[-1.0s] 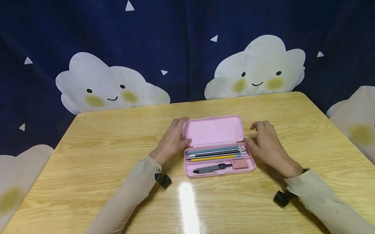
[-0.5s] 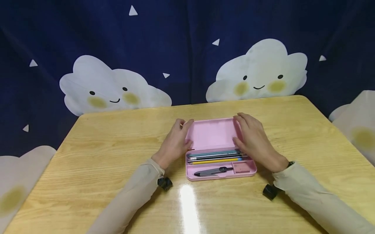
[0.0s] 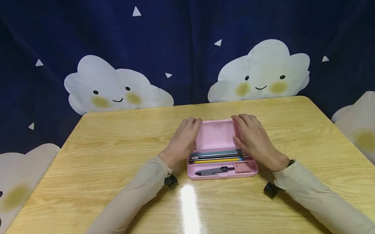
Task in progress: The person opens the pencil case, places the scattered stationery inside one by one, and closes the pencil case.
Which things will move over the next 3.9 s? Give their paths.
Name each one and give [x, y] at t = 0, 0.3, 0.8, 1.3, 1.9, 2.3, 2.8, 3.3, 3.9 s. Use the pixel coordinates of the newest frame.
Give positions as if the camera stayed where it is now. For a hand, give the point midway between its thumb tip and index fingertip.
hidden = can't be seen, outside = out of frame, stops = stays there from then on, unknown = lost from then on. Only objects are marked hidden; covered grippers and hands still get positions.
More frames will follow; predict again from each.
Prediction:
pink pencil case: [220, 150] [220, 150] [221, 151] [222, 157] [222, 160] [220, 161] [220, 162] [219, 162] hidden
left hand: [198, 130] [203, 130] [205, 136] [211, 146] [211, 156] [211, 163] stops
right hand: [235, 127] [236, 128] [235, 132] [232, 142] [232, 151] [229, 159] [229, 163] [230, 165] unknown

